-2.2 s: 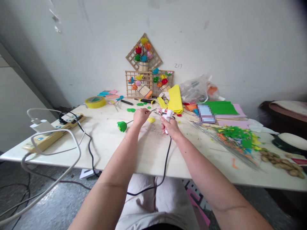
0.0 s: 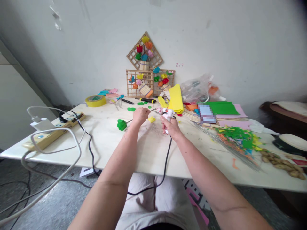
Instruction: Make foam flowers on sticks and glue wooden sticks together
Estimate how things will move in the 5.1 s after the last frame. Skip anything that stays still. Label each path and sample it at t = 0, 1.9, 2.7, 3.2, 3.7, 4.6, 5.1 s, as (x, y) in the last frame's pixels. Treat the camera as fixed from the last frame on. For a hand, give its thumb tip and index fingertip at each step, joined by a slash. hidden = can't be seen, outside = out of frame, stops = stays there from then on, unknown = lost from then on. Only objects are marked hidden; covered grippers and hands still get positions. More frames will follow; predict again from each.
green foam flower on a stick: (123, 125) (127, 113) (137, 121) (136, 121) (137, 123) (135, 125) (133, 120)
white hot glue gun: (167, 114) (101, 124) stops
left hand: (150, 112)/(150, 114) (160, 92)/(161, 97) (168, 114)/(166, 118) (168, 117)/(166, 120) (168, 115)/(163, 122) (170, 116)/(167, 122) (168, 116)/(165, 119)
right hand: (160, 116)/(161, 122) (141, 128)/(138, 125) (178, 109)/(178, 114) (174, 113)/(175, 117) stops

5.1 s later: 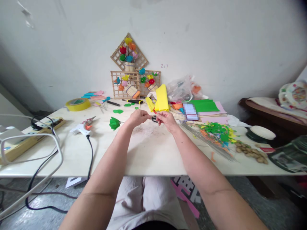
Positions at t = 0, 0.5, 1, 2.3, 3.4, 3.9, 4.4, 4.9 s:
green foam flower on a stick: (115, 123) (115, 121) (115, 119) (114, 120) (124, 102) (120, 101) stops
left hand: (151, 117)/(149, 120) (151, 116)/(149, 118) (151, 116)/(150, 119) (149, 119)/(149, 121) (146, 105)/(144, 111) (150, 109)/(146, 116) (149, 110)/(146, 117) (148, 111)/(145, 117)

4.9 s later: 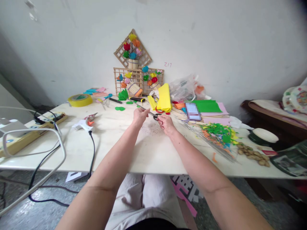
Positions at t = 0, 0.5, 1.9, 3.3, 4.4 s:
green foam flower on a stick: (124, 96) (124, 97) (124, 94) (130, 91) (125, 98)
left hand: (150, 109)/(148, 115) (151, 109)/(148, 115) (157, 111)/(156, 111) (154, 107)/(153, 112) (152, 109)/(152, 114)
right hand: (157, 115)/(158, 119) (157, 114)/(158, 119) (159, 112)/(160, 117) (165, 112)/(166, 116) (160, 116)/(161, 119)

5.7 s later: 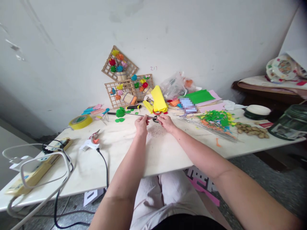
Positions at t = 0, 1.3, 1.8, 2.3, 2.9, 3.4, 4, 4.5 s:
green foam flower on a stick: (121, 112) (122, 113) (121, 111) (122, 109) (122, 107) (120, 107) stops

